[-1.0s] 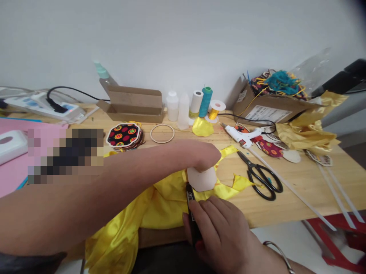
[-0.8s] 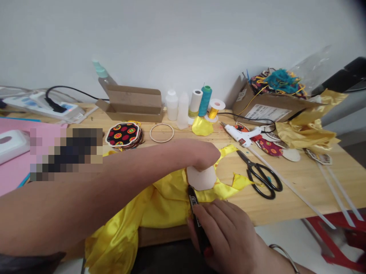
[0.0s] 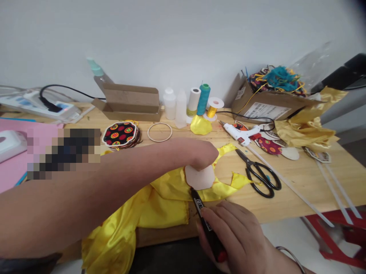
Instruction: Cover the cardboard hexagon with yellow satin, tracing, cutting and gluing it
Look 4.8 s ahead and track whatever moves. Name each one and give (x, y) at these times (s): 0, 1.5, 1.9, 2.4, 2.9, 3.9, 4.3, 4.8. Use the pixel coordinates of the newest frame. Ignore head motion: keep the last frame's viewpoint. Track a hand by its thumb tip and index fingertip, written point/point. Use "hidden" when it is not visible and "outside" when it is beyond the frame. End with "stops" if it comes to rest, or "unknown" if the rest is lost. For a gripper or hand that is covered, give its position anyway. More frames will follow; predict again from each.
black marker pen: (208, 225) (227, 212) (238, 205) (250, 193) (301, 163) (209, 165) (212, 172) (215, 176)
large yellow satin cloth: (148, 205) (148, 205) (147, 205) (148, 205) (158, 200) (145, 185) stops
cardboard hexagon: (200, 175) (200, 175) (200, 175) (200, 175) (200, 176) (197, 168) (196, 165) (196, 165)
left hand: (198, 166)/(200, 169) (198, 164)/(200, 170) (197, 165)/(199, 170) (198, 164)/(199, 171) (197, 162)/(201, 169) (220, 155)/(216, 157) (225, 165)/(222, 164) (230, 171)/(226, 169)
right hand: (207, 229)/(199, 215) (222, 213)/(220, 204) (234, 203)/(232, 199) (247, 189)/(246, 188) (294, 164)/(295, 156) (258, 133)/(262, 129) (253, 134)/(257, 127) (264, 124)/(242, 133)

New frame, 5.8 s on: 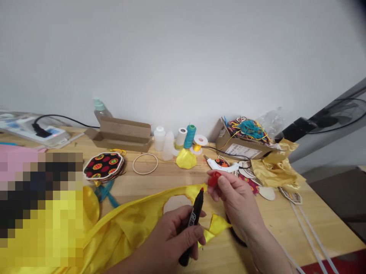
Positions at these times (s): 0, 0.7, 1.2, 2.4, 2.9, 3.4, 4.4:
black marker pen: (193, 226) (192, 226) (192, 227) (192, 223) (193, 229) (195, 225) (184, 213)
red marker cap: (214, 180) (215, 179) (215, 177) (203, 192) (199, 192) (193, 186) (199, 173)
left hand: (205, 225)/(205, 218) (204, 224)/(205, 219) (205, 225)/(207, 220) (204, 224)/(203, 231) (207, 227)/(206, 227) (207, 238)/(206, 232) (197, 205)/(195, 204)
right hand: (216, 174)/(208, 176) (211, 184)/(211, 175) (217, 175)/(209, 174) (201, 189)/(198, 197) (197, 188)/(190, 194) (192, 214)/(185, 209) (201, 173)/(195, 174)

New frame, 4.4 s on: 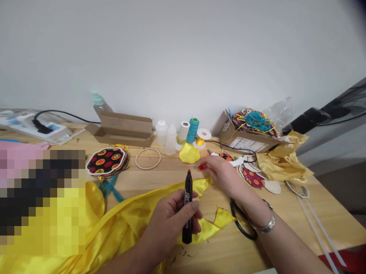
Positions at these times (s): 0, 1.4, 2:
red marker cap: (202, 167) (201, 181) (199, 174)
left hand: (202, 199)/(199, 198) (203, 202)/(201, 212) (200, 199)/(203, 201)
right hand: (205, 167)/(199, 168) (209, 185)/(198, 180) (213, 185)/(205, 168)

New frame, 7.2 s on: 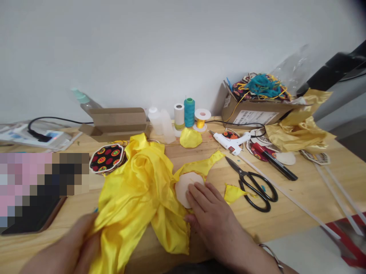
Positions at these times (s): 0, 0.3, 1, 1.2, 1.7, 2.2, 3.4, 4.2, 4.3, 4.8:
large yellow satin cloth: hidden (151, 189) (132, 188) (132, 191) (135, 196) (137, 201) (135, 207) (136, 205) stops
cardboard hexagon: (189, 190) (190, 189) (189, 189) (190, 190) (193, 185) (191, 189) (191, 190) (192, 197) stops
right hand: (184, 212)/(185, 195) (184, 212)/(184, 195) (184, 215)/(185, 194) (183, 215)/(185, 195) (184, 212)/(183, 193) (238, 193)/(234, 184) (205, 208)/(200, 212) (211, 214)/(202, 218) (214, 217)/(202, 219) (214, 228)/(202, 223)

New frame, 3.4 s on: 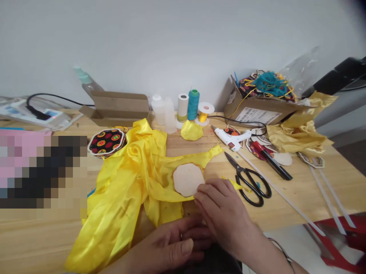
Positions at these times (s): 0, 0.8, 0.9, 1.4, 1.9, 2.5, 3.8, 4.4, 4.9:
large yellow satin cloth: (132, 190) (133, 188) (133, 188) (133, 186) (134, 180) (136, 177) stops
cardboard hexagon: (188, 180) (188, 186) (189, 187) (189, 188) (185, 182) (189, 186) (191, 191) (187, 187) (182, 180)
left hand: (198, 244)/(216, 221) (182, 190)/(195, 186) (183, 187)/(195, 182) (186, 187)/(188, 172) (185, 183)/(180, 166) (190, 194)/(182, 165) (193, 190)/(187, 166) (191, 191)/(181, 163) (185, 184)/(177, 159)
right hand: (200, 197)/(195, 201) (206, 203)/(197, 206) (208, 205)/(196, 207) (207, 216)/(196, 211) (219, 174)/(213, 176) (202, 177)/(213, 186) (201, 181)/(212, 189) (250, 181)/(246, 173) (264, 192)/(256, 181)

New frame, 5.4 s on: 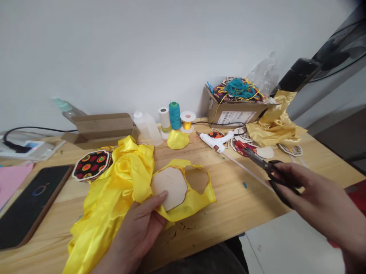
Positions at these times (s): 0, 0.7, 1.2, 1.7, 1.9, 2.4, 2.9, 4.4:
cardboard hexagon: (169, 188) (170, 190) (171, 190) (174, 192) (174, 192) (174, 192) (174, 192) (178, 198)
black scissors: (272, 170) (227, 212) (221, 215) (211, 216) (210, 215) (209, 214) (205, 212) (209, 211)
left hand: (170, 189)/(161, 168) (170, 190)/(161, 171) (170, 191)/(162, 171) (173, 194)/(165, 173) (173, 194)/(164, 173) (172, 193)/(166, 174) (175, 194)/(168, 173) (181, 203)/(169, 177)
right hand: (273, 182)/(271, 173) (219, 223)/(224, 220) (210, 227)/(217, 228) (203, 228)/(209, 234) (204, 227)/(211, 238) (206, 227)/(212, 237) (204, 222)/(209, 235) (213, 218)/(215, 240)

